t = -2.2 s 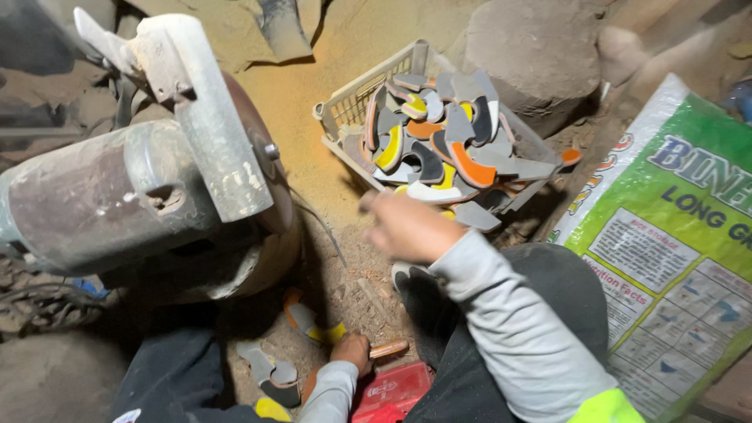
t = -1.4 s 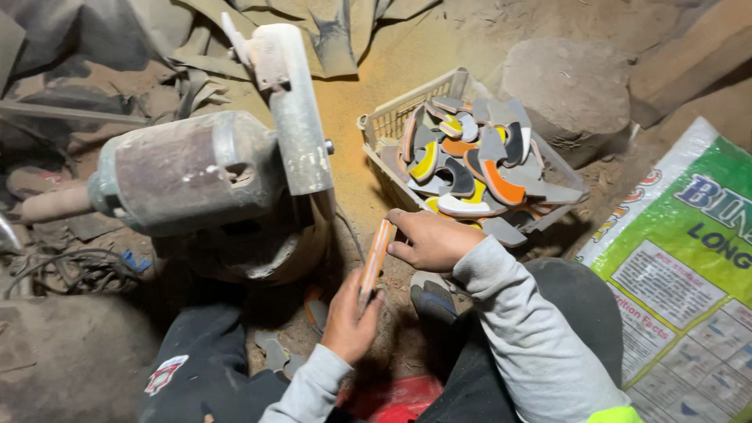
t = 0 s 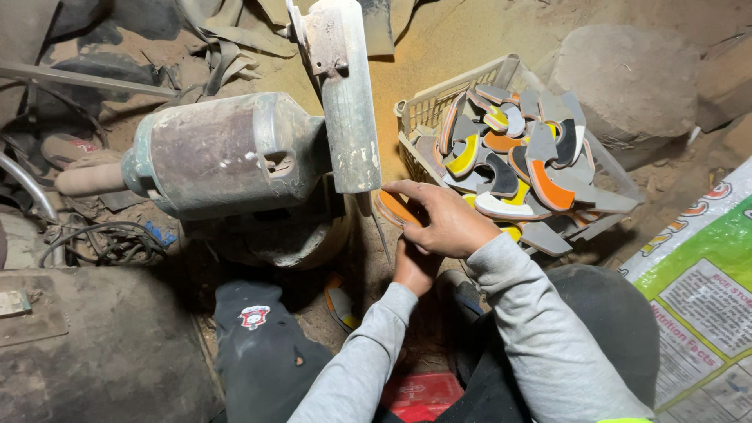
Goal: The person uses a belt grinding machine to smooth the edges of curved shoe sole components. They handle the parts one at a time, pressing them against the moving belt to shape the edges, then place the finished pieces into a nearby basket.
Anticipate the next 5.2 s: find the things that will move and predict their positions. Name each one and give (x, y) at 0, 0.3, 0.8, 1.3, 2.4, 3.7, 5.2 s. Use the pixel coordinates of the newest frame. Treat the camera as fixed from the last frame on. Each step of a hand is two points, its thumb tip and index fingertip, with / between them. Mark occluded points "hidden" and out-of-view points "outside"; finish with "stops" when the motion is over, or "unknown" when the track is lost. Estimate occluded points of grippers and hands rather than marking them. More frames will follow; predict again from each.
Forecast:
left hand: (446, 240)/(443, 228) (447, 226)/(444, 205) (440, 217)/(441, 198) (446, 234)/(442, 217) (429, 255)/(430, 239) (402, 242)/(408, 240) (391, 229)/(404, 236)
right hand: (401, 225)/(385, 185) (406, 223)/(389, 185) (406, 219)/(391, 184) (401, 216)/(392, 179) (407, 201)/(396, 176) (396, 185)/(399, 178) (390, 176)/(400, 176)

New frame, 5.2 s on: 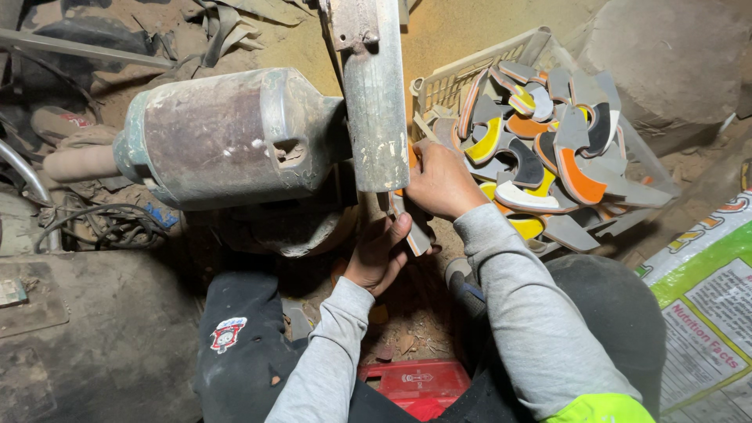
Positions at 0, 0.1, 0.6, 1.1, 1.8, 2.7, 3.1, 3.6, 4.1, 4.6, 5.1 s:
curved orange and gray sole piece: (402, 204) (402, 204) (400, 203) (398, 202) (400, 190) (412, 199) (405, 193) (405, 191) (409, 188) (406, 188) (402, 189)
left hand: (402, 216)/(416, 223) (401, 215)/(414, 221) (401, 216)/(417, 220) (416, 236)/(415, 235) (438, 261)/(447, 232) (459, 254)/(466, 229) (464, 222)/(474, 204) (465, 219)/(477, 202) (462, 227)/(471, 210) (446, 249)/(452, 217) (432, 246)/(440, 212)
right hand: (403, 159)/(412, 159) (401, 159)/(413, 158) (405, 165)/(413, 157) (415, 180)/(409, 162) (417, 189)/(399, 158) (418, 217)/(435, 201) (423, 208)/(422, 189) (420, 204)/(422, 183) (419, 201)/(422, 181) (412, 197)/(424, 181) (406, 189)/(418, 180)

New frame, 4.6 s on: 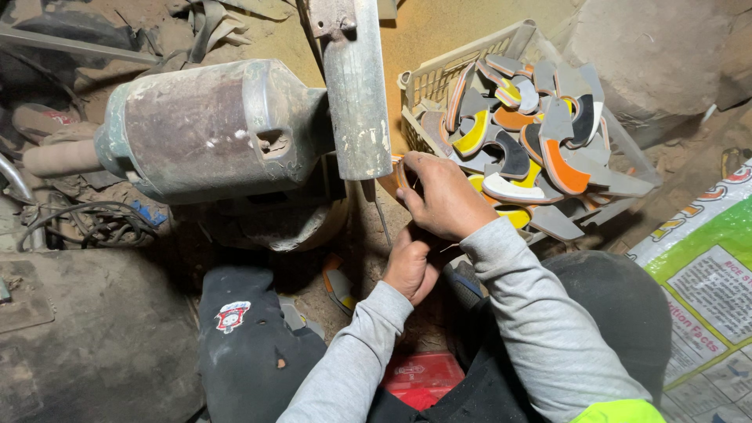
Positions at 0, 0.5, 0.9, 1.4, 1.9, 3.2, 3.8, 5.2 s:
curved orange and gray sole piece: (395, 182) (391, 182) (386, 185) (385, 186) (383, 187) (390, 178) (415, 195) (396, 183)
left hand: (436, 242)/(441, 211) (421, 239)/(430, 205) (406, 233)/(411, 202) (397, 228)/(394, 210) (395, 218)/(390, 211) (427, 235)/(430, 212) (427, 240)/(422, 226) (471, 164)/(518, 162)
right hand: (401, 190)/(412, 174) (394, 183)/(407, 173) (392, 174)/(403, 164) (388, 162)/(403, 159) (386, 158)/(402, 154) (393, 179)/(407, 169) (421, 200)/(417, 194) (415, 185)/(409, 164)

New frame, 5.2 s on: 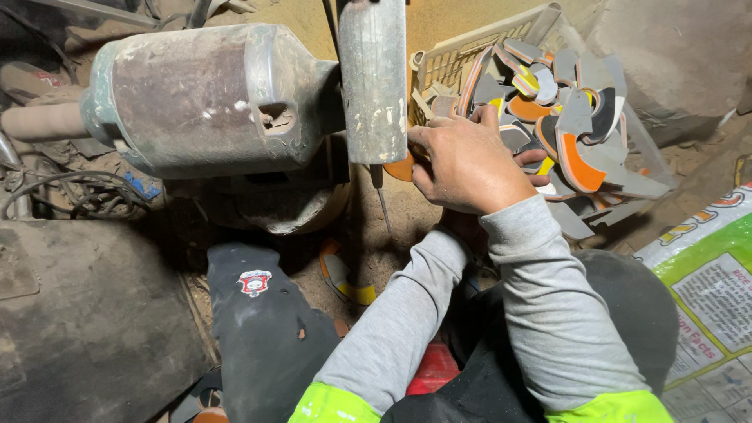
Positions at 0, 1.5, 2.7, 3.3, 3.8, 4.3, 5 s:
left hand: (480, 152)/(529, 153) (404, 195)/(407, 197) (455, 214)/(450, 214) (483, 159)/(464, 129) (474, 178)/(461, 160) (431, 213)/(434, 211) (412, 182)/(415, 195)
right hand: (422, 172)/(417, 149) (394, 131)/(403, 125) (415, 186)/(416, 165) (414, 182)/(408, 145) (408, 171)/(411, 141) (405, 164)/(412, 153) (402, 138)/(405, 133)

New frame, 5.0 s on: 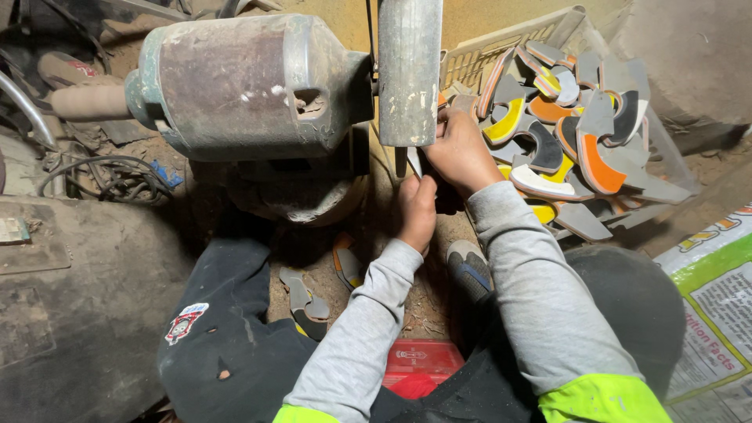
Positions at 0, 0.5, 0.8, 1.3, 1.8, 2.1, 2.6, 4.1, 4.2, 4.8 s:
curved orange and gray sole piece: (414, 155) (412, 152) (435, 189) (433, 163) (416, 159) (419, 155) (419, 162) (418, 168) (431, 198) (440, 183)
left hand: (429, 180)/(432, 193) (434, 206)/(448, 189) (469, 243)/(467, 239) (444, 214)/(444, 215) (443, 192)/(457, 197) (434, 174)/(439, 181) (479, 215)/(490, 216) (480, 220)/(490, 220) (501, 229)/(508, 232) (418, 237)/(422, 221)
right hand: (422, 135)/(425, 131) (417, 147)/(438, 130) (444, 201)/(443, 184) (436, 154)/(436, 149) (418, 143)/(426, 141) (432, 120)/(427, 115) (423, 169)/(432, 161) (426, 175)/(435, 169) (441, 209)/(448, 200) (461, 183)/(442, 164)

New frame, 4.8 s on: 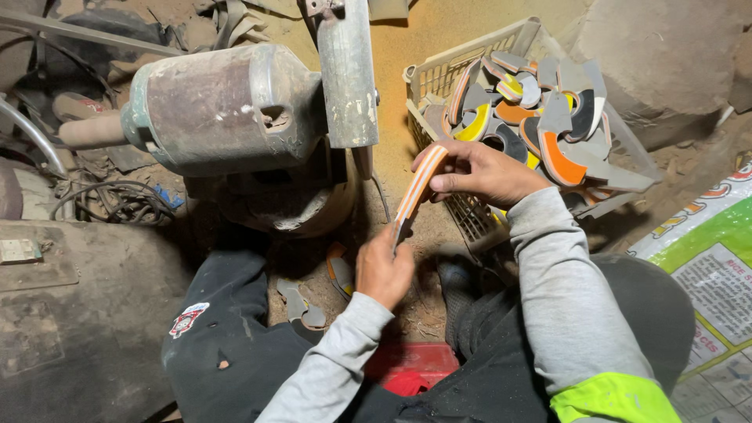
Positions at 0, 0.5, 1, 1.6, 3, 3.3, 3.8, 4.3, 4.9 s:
curved orange and gray sole piece: (417, 189) (416, 206) (418, 192) (400, 179) (399, 188) (398, 184) (397, 178) (396, 183) (410, 190)
left hand: (401, 242)/(405, 226) (391, 246)/(382, 208) (447, 235)/(432, 221) (467, 210)/(454, 193) (420, 212)/(426, 210) (416, 203)/(422, 210) (402, 188)/(414, 203) (411, 201)/(418, 206) (466, 235)/(472, 218)
right hand: (434, 186)/(417, 171) (436, 217)/(400, 177) (416, 189)/(404, 164) (395, 186)/(387, 163) (395, 162)/(399, 150) (393, 155)/(400, 137) (398, 144)/(410, 129) (395, 149)/(409, 132) (406, 196)/(417, 183)

